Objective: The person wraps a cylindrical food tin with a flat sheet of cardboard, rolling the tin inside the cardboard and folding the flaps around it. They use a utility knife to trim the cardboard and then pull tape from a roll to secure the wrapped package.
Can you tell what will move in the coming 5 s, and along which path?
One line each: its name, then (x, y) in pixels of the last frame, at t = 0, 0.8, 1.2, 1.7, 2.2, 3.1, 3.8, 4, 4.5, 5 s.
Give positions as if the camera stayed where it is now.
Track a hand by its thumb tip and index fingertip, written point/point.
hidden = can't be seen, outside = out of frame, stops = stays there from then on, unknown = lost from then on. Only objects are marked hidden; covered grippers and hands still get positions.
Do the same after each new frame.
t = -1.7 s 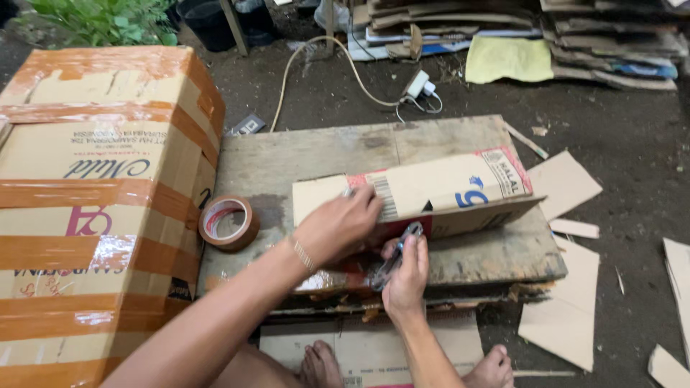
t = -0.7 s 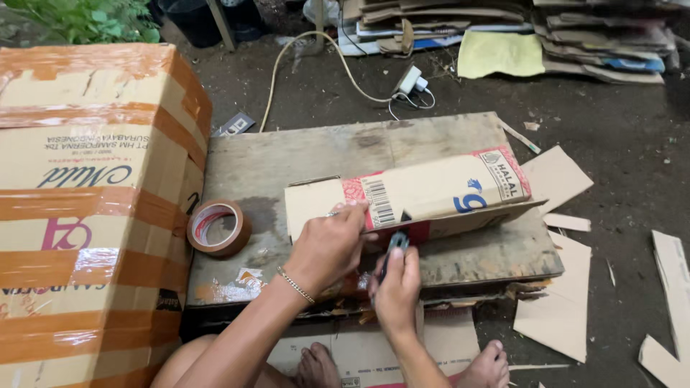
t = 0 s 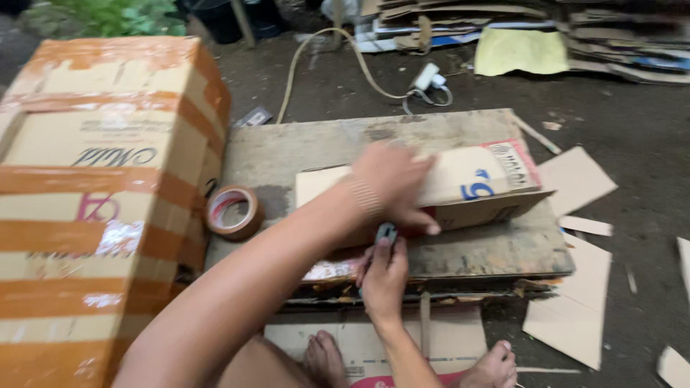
printed cardboard-wrapped package: (420, 195) (422, 197) (419, 193) (418, 195) (422, 194) (423, 195) (418, 194) (412, 193) (418, 197) (385, 185)
blue utility knife: (383, 241) hidden hidden hidden hidden hidden (320, 311) (396, 281) (486, 243) (523, 238)
thin cardboard strip: hidden hidden hidden (499, 193) (495, 194) (492, 189) (496, 185) (481, 179) (477, 154) (406, 176)
left hand: (425, 235)/(418, 161) (436, 201)/(445, 191) (421, 211)/(437, 195) (441, 194)/(442, 191) (435, 200)/(441, 193) (428, 209)/(440, 194) (431, 201)/(439, 188) (415, 213)/(423, 178) (422, 197)/(430, 140) (369, 148)/(343, 150)
right hand: (385, 238)/(374, 247) (365, 246)/(358, 234) (364, 242)/(350, 247) (354, 244)/(350, 232) (336, 246)/(342, 230) (315, 262)/(334, 245) (305, 310)/(310, 298) (402, 291)/(404, 267) (480, 251)/(481, 215) (386, 164)/(387, 139)

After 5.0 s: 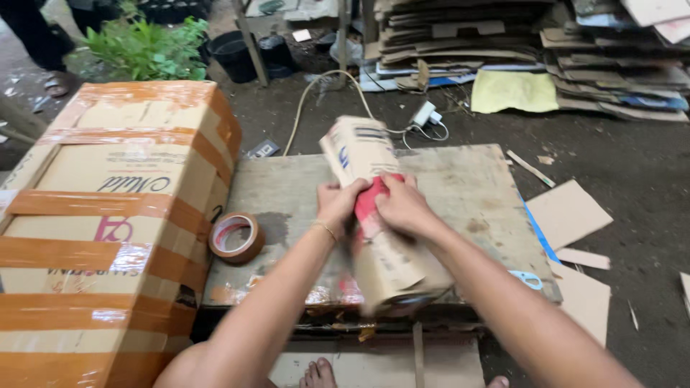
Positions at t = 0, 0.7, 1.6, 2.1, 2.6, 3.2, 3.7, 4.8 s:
printed cardboard-wrapped package: (383, 216) (365, 208) (403, 224) stops
roll of brown packing tape: (236, 237) (236, 237) (240, 235) (383, 99) (396, 120) (387, 121) (411, 123) (396, 115)
thin cardboard strip: (397, 208) (318, 230) (443, 380) hidden hidden hidden hidden hidden
left hand: (366, 181)/(343, 182) (340, 228)/(346, 238) (253, 245)/(250, 245) (393, 125)/(392, 114) (401, 156)/(403, 137) (392, 154)/(390, 140) (383, 144)/(383, 127) (376, 139)/(377, 124)
right hand: (384, 196)/(385, 173) (381, 247)/(353, 179) (449, 262)/(383, 218) (450, 257)/(386, 235) (491, 81)/(457, 95) (403, 145)/(400, 126) (397, 150)/(404, 135) (401, 149)/(404, 135)

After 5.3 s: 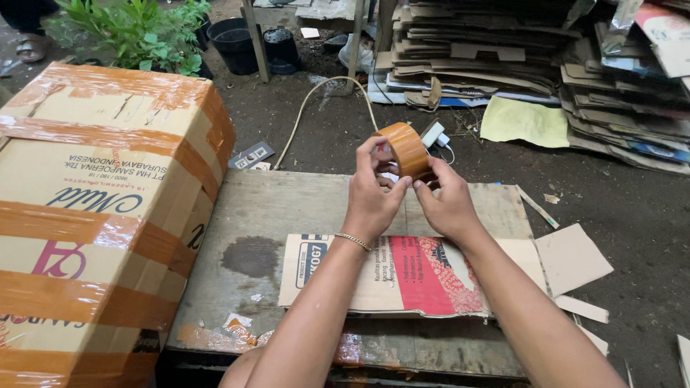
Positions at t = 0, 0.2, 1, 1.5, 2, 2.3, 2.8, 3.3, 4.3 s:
left hand: (409, 179)/(383, 137) (408, 178)/(389, 139) (387, 185)/(395, 154) (387, 182)/(394, 157) (395, 181)/(390, 151) (394, 180)/(389, 154) (393, 181)/(389, 153) (387, 183)/(390, 154) (394, 182)/(388, 152)
right hand: (414, 181)/(418, 159) (412, 183)/(418, 164) (409, 190)/(416, 172) (407, 189)/(417, 174) stops

